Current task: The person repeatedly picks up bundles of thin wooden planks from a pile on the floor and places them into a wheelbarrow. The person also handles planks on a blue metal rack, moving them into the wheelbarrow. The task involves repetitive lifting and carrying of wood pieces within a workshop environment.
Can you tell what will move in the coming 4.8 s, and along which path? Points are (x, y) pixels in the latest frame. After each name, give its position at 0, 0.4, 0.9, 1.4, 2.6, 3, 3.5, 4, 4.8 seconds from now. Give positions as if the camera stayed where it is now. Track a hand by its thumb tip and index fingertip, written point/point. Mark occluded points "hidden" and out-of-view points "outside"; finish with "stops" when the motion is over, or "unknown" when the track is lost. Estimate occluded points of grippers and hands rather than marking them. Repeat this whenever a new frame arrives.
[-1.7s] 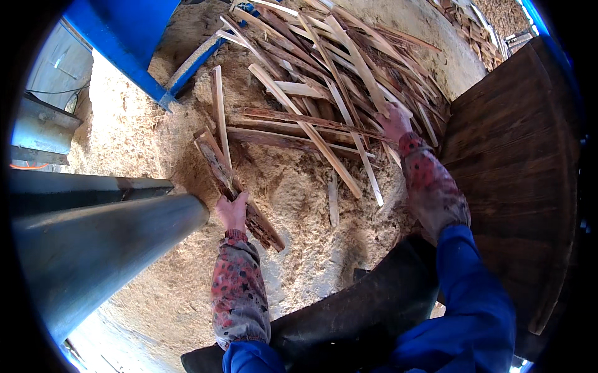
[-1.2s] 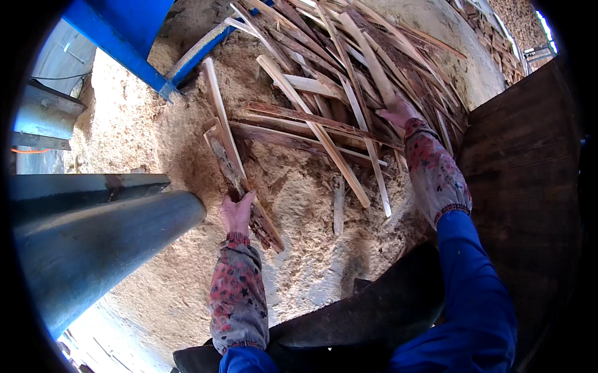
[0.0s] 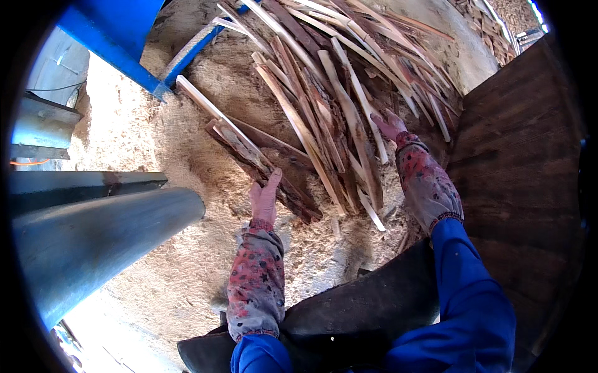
bundle of thin wood offcuts: (294, 154) (296, 153) (299, 153) (298, 162) (335, 234) (363, 291) (334, 344) outside hidden
left hand: (278, 173)/(271, 169) (278, 168)/(273, 174) (286, 161)/(282, 162) (280, 167)/(281, 164) (330, 296)/(326, 274) (359, 354)/(359, 336) outside unknown
right hand: (370, 116)/(386, 108) (356, 119)/(360, 128) (324, 154)/(333, 148) (312, 159)/(318, 162) (370, 257)/(347, 257) (403, 343)/(380, 337) outside unknown

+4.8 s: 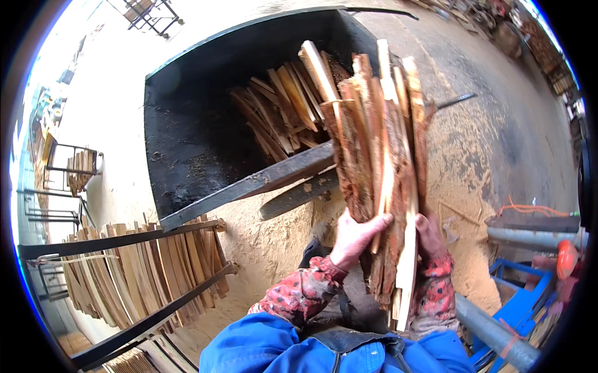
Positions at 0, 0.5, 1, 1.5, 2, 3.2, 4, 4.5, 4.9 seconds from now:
bundle of thin wood offcuts: (385, 177) (260, 108) (267, 106) (267, 106) hidden hidden hidden hidden hidden
orange-brown bark-edged strip: hidden hidden hidden hidden hidden (474, 367) (474, 367) (474, 367) outside
left hand: (388, 216)/(379, 201) (230, 100)/(240, 112) (271, 151)/(272, 156) (353, 174)/(358, 171) (446, 282)/(444, 283) (465, 321)/(463, 320) (452, 356)/(448, 354) (461, 359)/(458, 357) (467, 366)/(464, 365)
right hand: (417, 215)/(408, 201) (272, 101)/(286, 112) (287, 161)/(293, 151) (375, 255)/(378, 257) (403, 301)/(398, 304) (441, 366)/(439, 366) outside outside outside

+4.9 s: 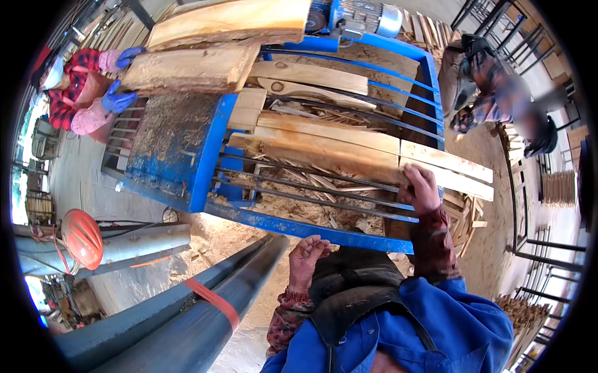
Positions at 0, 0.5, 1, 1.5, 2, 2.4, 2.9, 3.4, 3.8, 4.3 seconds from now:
orange-brown bark-edged strip: (318, 159) (349, 206) (329, 230) (321, 228) stops
thin tan wood strip: hidden hidden hidden hidden hidden (332, 149) (332, 149) (332, 149) (332, 149) (315, 160)
left hand: (320, 244)/(321, 238) (330, 223)/(342, 211) (328, 219)/(331, 216) stops
right hand: (408, 166)/(403, 177) (420, 219)/(414, 228) (395, 234)/(393, 231) (375, 236)/(374, 232) (369, 240)/(370, 234) (370, 239)/(370, 233) (388, 228)/(387, 225) (383, 204)/(383, 194) (372, 187)/(374, 176) (364, 176)/(365, 169)

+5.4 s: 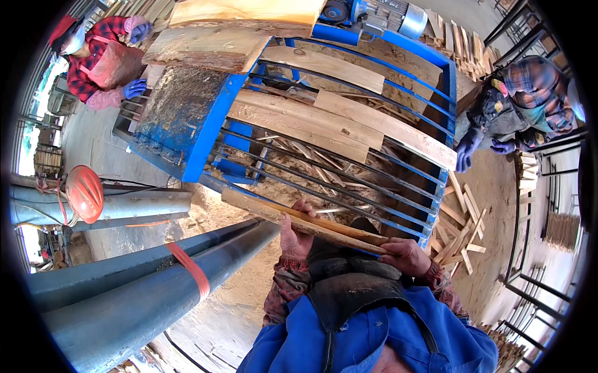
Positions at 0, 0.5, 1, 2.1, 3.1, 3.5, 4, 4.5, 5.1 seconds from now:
orange-brown bark-edged strip: (308, 218) (305, 223) (304, 223) (299, 222) (299, 222) (302, 225) (301, 223) (297, 222) (296, 220)
left hand: (279, 213)/(303, 201) (284, 214)/(297, 206) (289, 212)/(299, 209) (295, 211)/(302, 213) stops
right hand: (381, 261)/(381, 250) (383, 250)/(388, 229) (371, 246)/(368, 235) (363, 249)/(363, 237) (364, 248)/(364, 237) (368, 234)/(371, 222) (381, 200)/(381, 192) (349, 236)/(350, 224) (342, 250)/(343, 235)

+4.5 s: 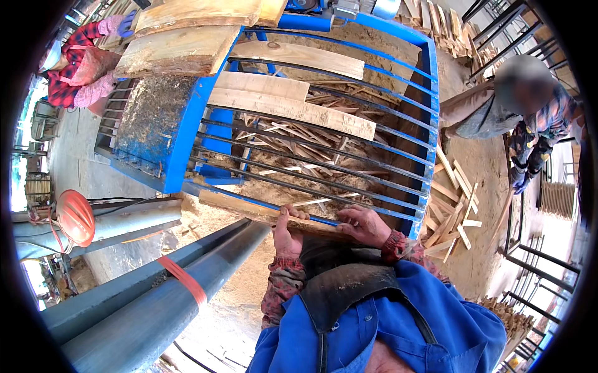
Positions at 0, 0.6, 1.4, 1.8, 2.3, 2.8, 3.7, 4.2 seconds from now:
right hand: (340, 228)/(340, 215) (334, 243)/(334, 227) stops

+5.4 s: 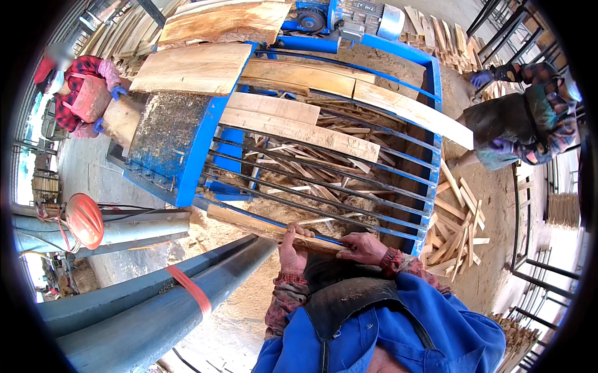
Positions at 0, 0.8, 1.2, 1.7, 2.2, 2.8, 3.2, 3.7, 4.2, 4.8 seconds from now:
thin tan wood strip: (281, 235) (282, 236) (282, 235) (282, 236) (281, 236) (286, 238) (284, 237) (286, 236) (273, 243) (274, 244)
wide dark bark-covered strip: hidden hidden hidden (226, 147) (226, 147) (226, 147) (286, 166) (303, 193) (282, 232) (282, 236)
left hand: (290, 227)/(297, 225) (290, 227)/(296, 225) (290, 227)/(297, 226) (291, 227)/(296, 225) (291, 227)/(296, 225) (291, 228)/(296, 224) (293, 227)/(298, 224) (290, 232)/(301, 222) (271, 249)/(290, 214) (286, 244)/(288, 221)
right hand: (339, 257)/(340, 242) (339, 258)/(339, 241) (339, 257)/(339, 241) (340, 257)/(340, 241) (341, 253)/(343, 239) (358, 199)/(369, 178) (348, 184)/(353, 176) (388, 227)/(381, 221) (373, 265)/(368, 253) (363, 245)/(366, 234)

